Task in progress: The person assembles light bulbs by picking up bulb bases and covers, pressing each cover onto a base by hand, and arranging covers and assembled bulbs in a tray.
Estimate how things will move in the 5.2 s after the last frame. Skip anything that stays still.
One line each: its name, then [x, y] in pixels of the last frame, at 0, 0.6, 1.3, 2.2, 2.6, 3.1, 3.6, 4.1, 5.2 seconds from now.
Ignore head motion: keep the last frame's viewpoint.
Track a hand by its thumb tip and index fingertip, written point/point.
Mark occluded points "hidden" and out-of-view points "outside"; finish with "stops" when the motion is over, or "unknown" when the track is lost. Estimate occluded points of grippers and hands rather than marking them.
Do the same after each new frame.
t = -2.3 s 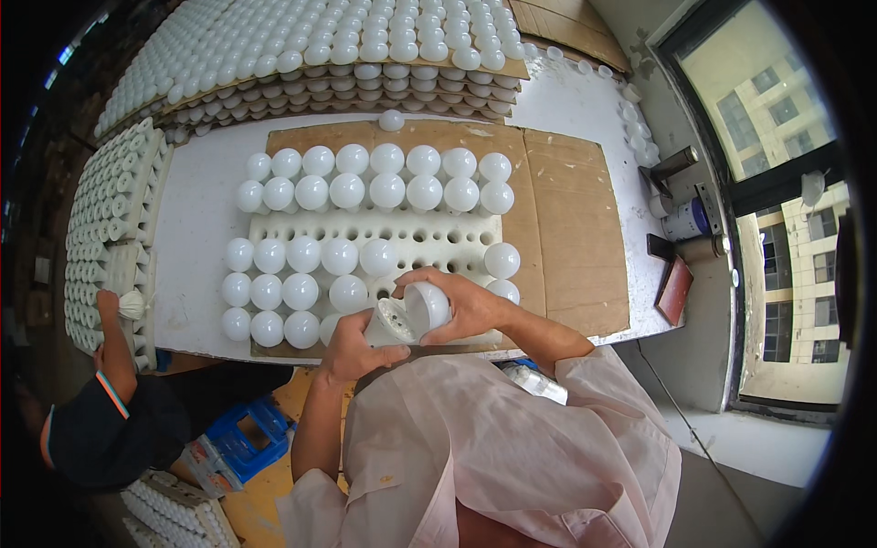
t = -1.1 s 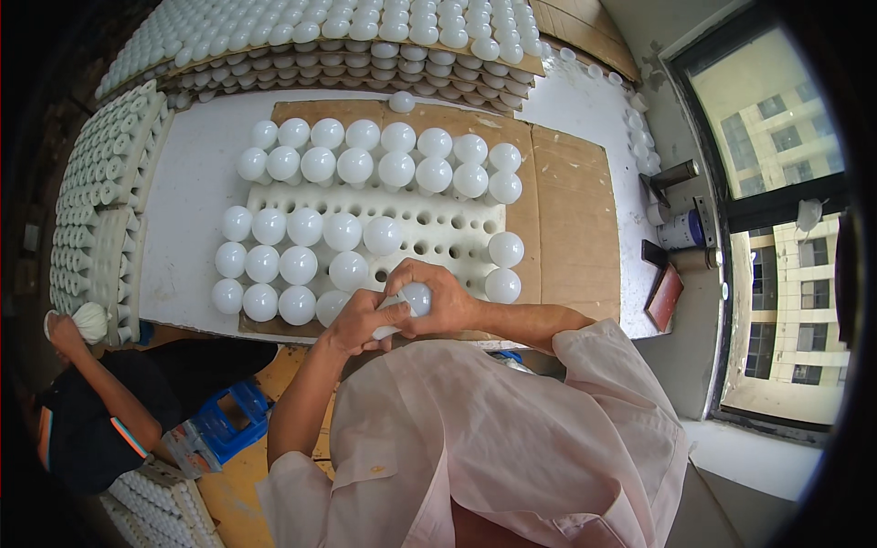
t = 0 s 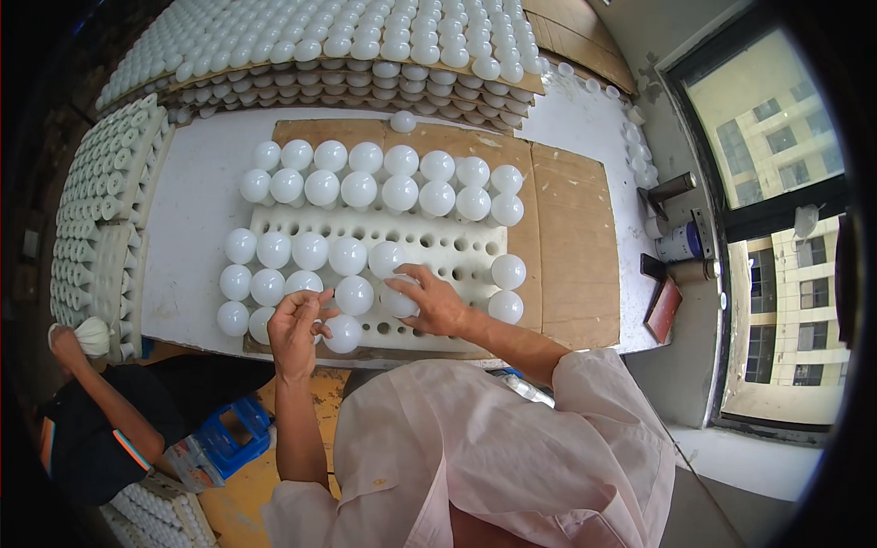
white dome bulb cover: hidden [461, 167] [493, 122] [499, 256] [470, 254] [456, 262] [428, 266] [408, 297] [418, 340]
white LED bulb base: hidden hidden hidden hidden [162, 292] [205, 263] [192, 262] [351, 317] [392, 342]
left hand: [307, 300]/[314, 295] [248, 319]/[251, 316] [223, 308]/[224, 307] [213, 316]/[238, 308] [234, 319]/[257, 317] [219, 283]/[195, 271] [204, 269]/[195, 264] [361, 346]/[368, 319] [405, 366]/[397, 347]
right hand: [407, 321]/[389, 281] [461, 158]/[466, 140] [494, 129]/[491, 113] [486, 277]/[494, 233] [460, 277]/[471, 229] [437, 290]/[457, 235] [418, 298]/[422, 240] [399, 332]/[396, 269] [415, 372]/[389, 318]

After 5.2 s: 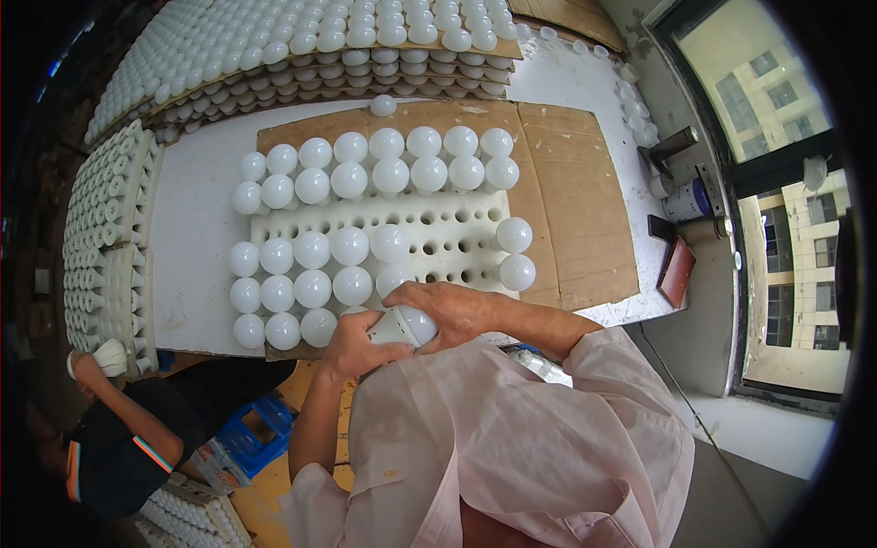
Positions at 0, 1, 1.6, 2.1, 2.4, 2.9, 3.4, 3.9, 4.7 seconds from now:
white dome bulb cover: [417, 323] [428, 268] [431, 237] stops
white LED bulb base: [388, 329] [398, 298] hidden hidden hidden hidden hidden hidden hidden
white dome bulb cover: [415, 134] [415, 134] [415, 134] [422, 150] [435, 98] [499, 201] [461, 252] [422, 263] [413, 309]
white LED bulb base: hidden hidden hidden hidden hidden [194, 290] [223, 281] [342, 298] [379, 321]
left hand: [407, 351]/[399, 332] [372, 294]/[407, 305] [318, 321]/[322, 307] [281, 332]/[280, 324] [264, 321]/[263, 313] [202, 309]/[185, 306] [239, 284]/[220, 275] [346, 321]/[358, 300] [392, 345]/[390, 323]
right hand: [418, 355]/[386, 303] [423, 307]/[416, 243] [445, 225]/[437, 191] [428, 156]/[410, 141] [441, 113]/[432, 88] [508, 220]/[501, 177] [453, 291]/[454, 226] [444, 274]/[410, 239] [411, 352]/[388, 285]

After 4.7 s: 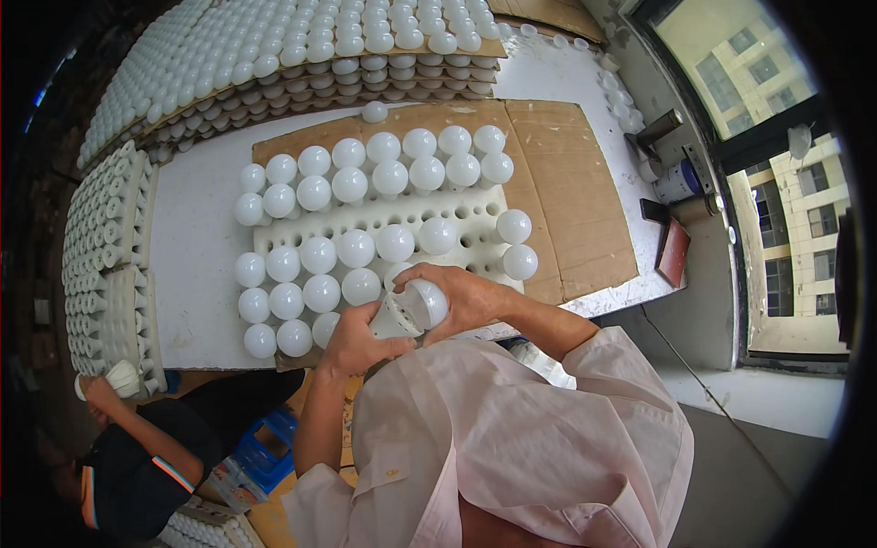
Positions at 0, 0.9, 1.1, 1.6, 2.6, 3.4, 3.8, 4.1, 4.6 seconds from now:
white dome bulb cover: [426, 303] [423, 332] [418, 315] [480, 225] [475, 231] stops
white dome bulb cover: [374, 112] [374, 112] [374, 112] [374, 112] [380, 123] [504, 173] [509, 232] [506, 233] [438, 265]
white LED bulb base: hidden hidden hidden hidden hidden [215, 287] [227, 288] [218, 298] [355, 309]
left hand: [408, 341]/[403, 321] [420, 354]/[412, 331] [410, 333]/[413, 328] [383, 325]/[385, 304] [318, 353]/[310, 341] [227, 324]/[207, 313] [235, 297]/[217, 283] [225, 300]/[210, 299] [350, 337]/[367, 300]
right hand: [427, 346]/[399, 282] [418, 351]/[401, 331] [413, 344]/[396, 310] [477, 245]/[474, 207] [395, 133]/[373, 116] [512, 185]/[497, 147] [506, 256]/[503, 207] [497, 257]/[499, 205] [446, 287]/[421, 241]

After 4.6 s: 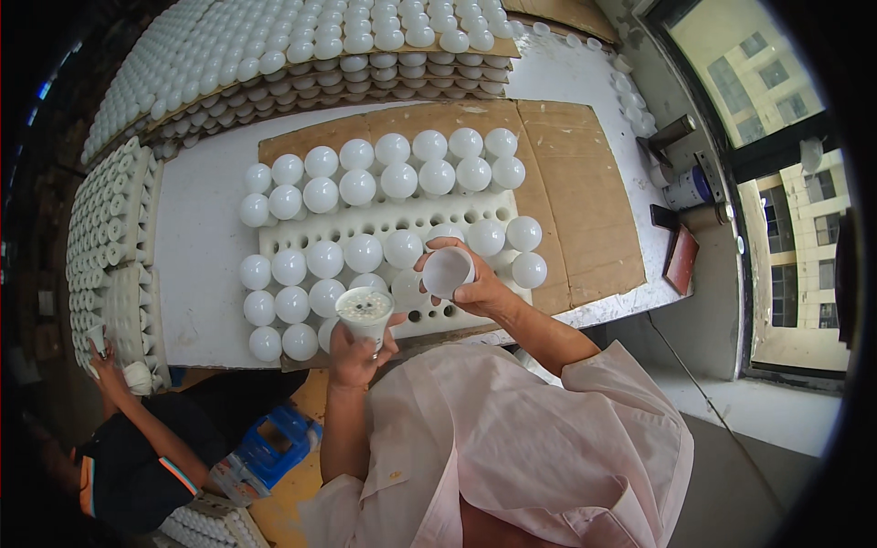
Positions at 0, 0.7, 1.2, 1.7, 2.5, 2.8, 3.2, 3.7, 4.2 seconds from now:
white dome bulb cover: [448, 273] [459, 284] [447, 301] [429, 329] [420, 289] [413, 328] stops
white LED bulb base: [363, 315] [415, 321] [407, 324] [404, 334] [399, 310] hidden hidden hidden hidden
white dome bulb cover: hidden hidden hidden hidden hidden [457, 39] [457, 39] [452, 45] [527, 132]
left hand: [358, 344]/[375, 305] [419, 342]/[431, 315] [421, 341]/[417, 323] [423, 349]/[416, 336] [398, 309]/[401, 306] [350, 303]/[346, 291] [354, 316]/[345, 306] [350, 331]/[348, 324] [245, 330]/[235, 325]
right hand: [456, 296]/[431, 247] [466, 309]/[435, 259] [443, 341]/[423, 279] [432, 352]/[402, 309] [419, 324]/[404, 286] [431, 341]/[406, 333] [429, 215]/[419, 189] [453, 63]/[442, 31] [520, 137]/[528, 116]

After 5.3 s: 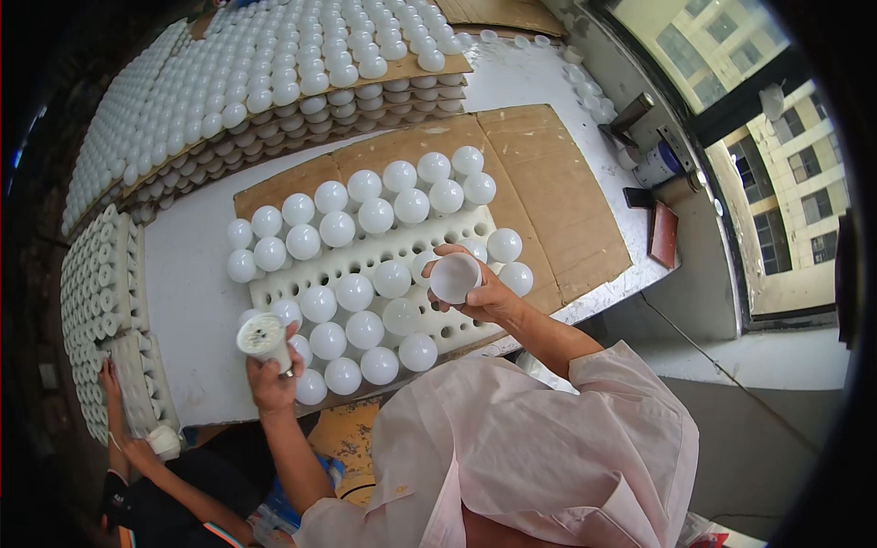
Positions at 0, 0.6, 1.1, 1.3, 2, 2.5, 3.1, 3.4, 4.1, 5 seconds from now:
white dome bulb cover: [455, 278] [446, 298] [435, 350] [437, 356] [470, 280] [442, 304] stops
white LED bulb base: [265, 340] [408, 338] [409, 359] [410, 363] [445, 292] hidden hidden hidden hidden hidden
white dome bulb cover: [432, 60] [432, 60] [432, 60] [432, 60] [432, 60] [432, 60] [431, 65] [445, 82] [486, 247] [449, 314]
white LED bulb base: hidden hidden hidden hidden hidden hidden hidden hidden [176, 395] [222, 320]
left hand: [273, 360]/[275, 325] [416, 355]/[422, 330] [431, 373]/[420, 360] [433, 378]/[421, 362] [367, 325]/[354, 306] [352, 336]/[345, 329] [357, 353]/[351, 345] [353, 351]/[348, 343] [263, 369]/[257, 363] [236, 323]/[219, 318]
right hand: [470, 300]/[438, 252] [457, 321]/[425, 273] [440, 377]/[404, 332] [434, 379]/[403, 349] [459, 307]/[449, 276] [432, 242]/[422, 217] [422, 82]/[428, 51] [433, 94]/[447, 68] [478, 278]/[480, 221] [451, 338]/[436, 294]

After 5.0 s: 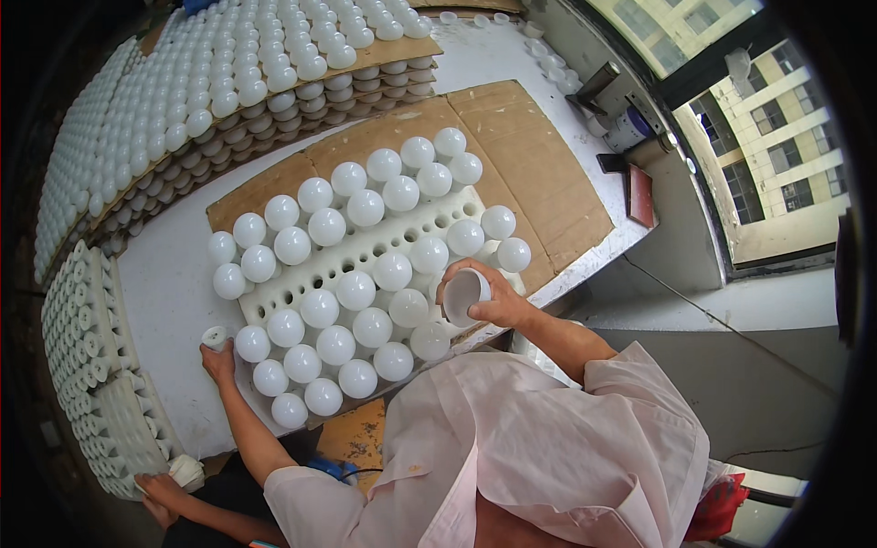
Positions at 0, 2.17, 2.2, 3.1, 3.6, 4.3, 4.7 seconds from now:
white dome bulb cover: [466, 296] [456, 328] [456, 328] [452, 321] [496, 247] [481, 275] [481, 275]
white LED bulb base: [215, 338] [446, 345] [447, 344] [459, 335] [502, 254] hidden hidden
left hand: [230, 339]/[211, 337] [452, 365]/[435, 344] [454, 363]/[436, 342] [461, 349]/[434, 323] [446, 313]/[418, 268] [379, 337]/[360, 323] [374, 348]/[358, 339]
right hand: [470, 319]/[446, 277] [467, 360]/[438, 331] [465, 358]/[438, 329] [452, 352]/[425, 323] [481, 278]/[478, 235] [460, 246]/[446, 223] [334, 90]/[322, 57]

